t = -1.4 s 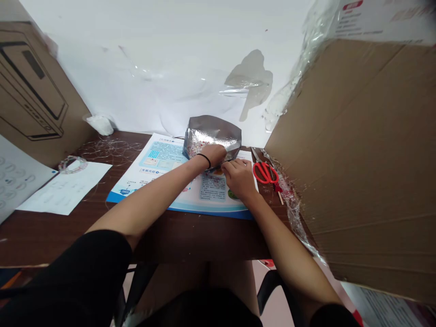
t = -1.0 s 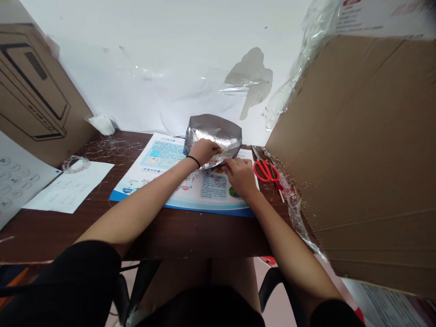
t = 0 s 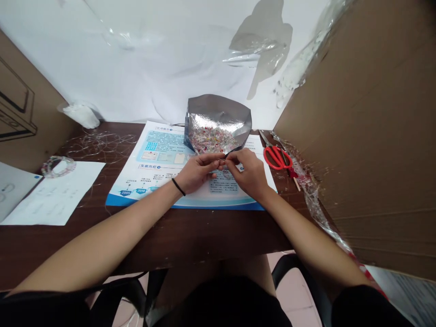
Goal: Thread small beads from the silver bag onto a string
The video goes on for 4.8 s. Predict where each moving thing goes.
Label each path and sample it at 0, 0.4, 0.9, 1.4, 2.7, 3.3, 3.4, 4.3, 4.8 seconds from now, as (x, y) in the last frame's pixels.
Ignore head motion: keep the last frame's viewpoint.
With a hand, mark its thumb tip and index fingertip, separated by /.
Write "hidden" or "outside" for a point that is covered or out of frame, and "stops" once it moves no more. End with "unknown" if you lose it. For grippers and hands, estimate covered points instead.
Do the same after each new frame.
thin clear string with small beads: (221, 167) (221, 168) (220, 169) (219, 169) (202, 164) (218, 165) (217, 166) (217, 165) (222, 160)
left hand: (220, 163)/(223, 155) (221, 161)/(221, 161) (222, 163)/(221, 162) (223, 162)/(221, 165) (158, 132)/(154, 138) (218, 163)/(216, 169) (220, 166)/(216, 171) (215, 148)/(213, 152) (219, 149)/(218, 150)
right hand: (228, 160)/(228, 163) (228, 162)/(228, 167) (225, 164)/(227, 168) (223, 165)/(222, 163) (229, 166)/(228, 166) (223, 167)/(219, 162) (219, 173)/(217, 165) (222, 166)/(219, 167) (226, 160)/(224, 161)

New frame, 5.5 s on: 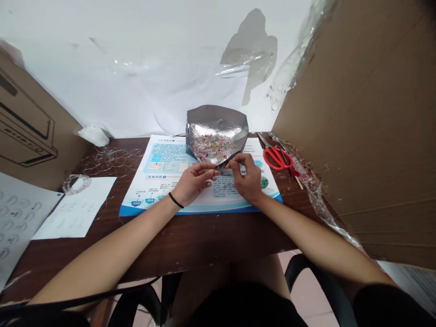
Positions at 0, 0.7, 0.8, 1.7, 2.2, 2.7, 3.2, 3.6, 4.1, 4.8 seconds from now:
thin clear string with small beads: (222, 170) (217, 175) (218, 175) (218, 175) (218, 175) (218, 175) (218, 175) (217, 174) (215, 175) (212, 171)
left hand: (214, 173)/(214, 168) (216, 174)/(214, 173) (217, 175)/(215, 174) (217, 176)/(215, 173) (218, 177)/(216, 175) (218, 178)/(216, 175) (218, 177)/(216, 175) (217, 176)/(215, 175) (217, 173)/(215, 177) (202, 160)/(200, 166)
right hand: (233, 163)/(232, 163) (223, 172)/(223, 175) (222, 174)/(222, 176) (222, 175)/(222, 177) (222, 174)/(222, 177) (221, 174)/(221, 177) (222, 173)/(223, 177) (220, 174)/(220, 177) (218, 176)/(216, 175) (223, 170)/(223, 172)

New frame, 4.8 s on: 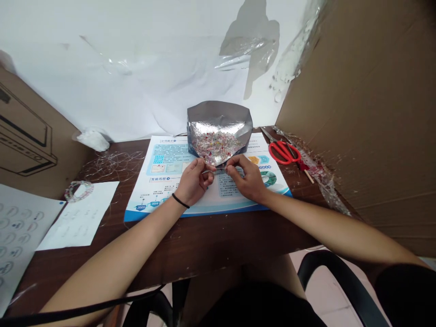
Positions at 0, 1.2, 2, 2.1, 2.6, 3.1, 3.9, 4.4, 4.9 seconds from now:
left hand: (206, 158)/(204, 164) (205, 164)/(204, 168) (211, 168)/(210, 175) (212, 167)/(211, 175) (222, 175)/(222, 179) (215, 170)/(218, 168) (212, 168)/(215, 164) stops
right hand: (229, 167)/(228, 169) (242, 150)/(239, 157) (234, 167)/(228, 167) (233, 170)/(226, 171) (222, 179)/(217, 170) (224, 167)/(222, 169) (230, 159)/(228, 163) stops

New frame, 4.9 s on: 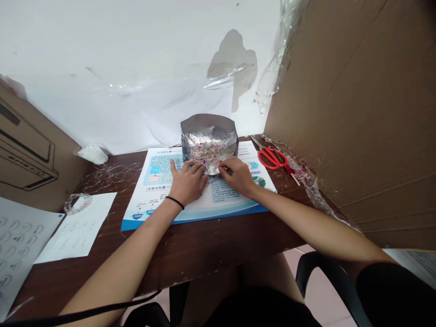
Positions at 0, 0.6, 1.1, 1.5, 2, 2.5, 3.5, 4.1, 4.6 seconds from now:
left hand: (208, 176)/(209, 169) (202, 173)/(206, 172) (201, 172)/(206, 172) (198, 169)/(204, 166) (198, 168)/(201, 167) (197, 173)/(205, 168) (204, 171)/(205, 170) stops

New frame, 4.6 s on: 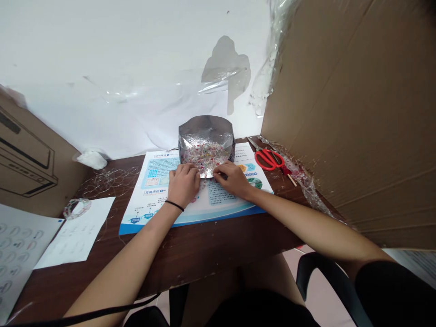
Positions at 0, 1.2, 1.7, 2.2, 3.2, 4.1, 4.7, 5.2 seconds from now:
left hand: (199, 174)/(200, 173) (204, 165)/(205, 168) (206, 177)/(205, 175) (207, 176)/(209, 175) stops

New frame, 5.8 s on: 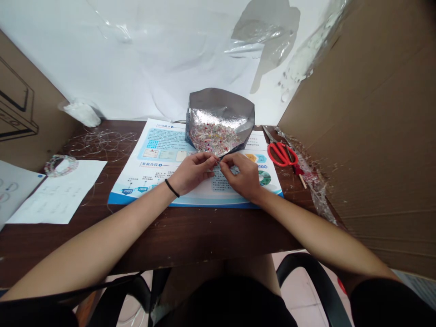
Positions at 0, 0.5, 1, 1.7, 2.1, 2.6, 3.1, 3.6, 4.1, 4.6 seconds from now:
thin clear string with small beads: (219, 164) (219, 165) (219, 165) (217, 165) (216, 166) (208, 163) (205, 164) (215, 160) (209, 162) (210, 158)
left hand: (217, 159)/(216, 160) (218, 161)/(216, 162) (219, 160)/(218, 162) (219, 160)/(218, 163) (220, 160)/(217, 167) (196, 143)/(197, 152) (189, 143)/(187, 149) (198, 151)/(196, 155) (193, 144)/(185, 158) (185, 145)/(190, 143)
right hand: (223, 163)/(223, 166) (223, 163)/(222, 166) (223, 163)/(222, 166) (219, 165)/(218, 162) (220, 165)/(218, 163) (219, 165)/(218, 166) (225, 166)/(223, 167) (235, 153)/(237, 154) (229, 162)/(227, 161) (236, 162)/(235, 164)

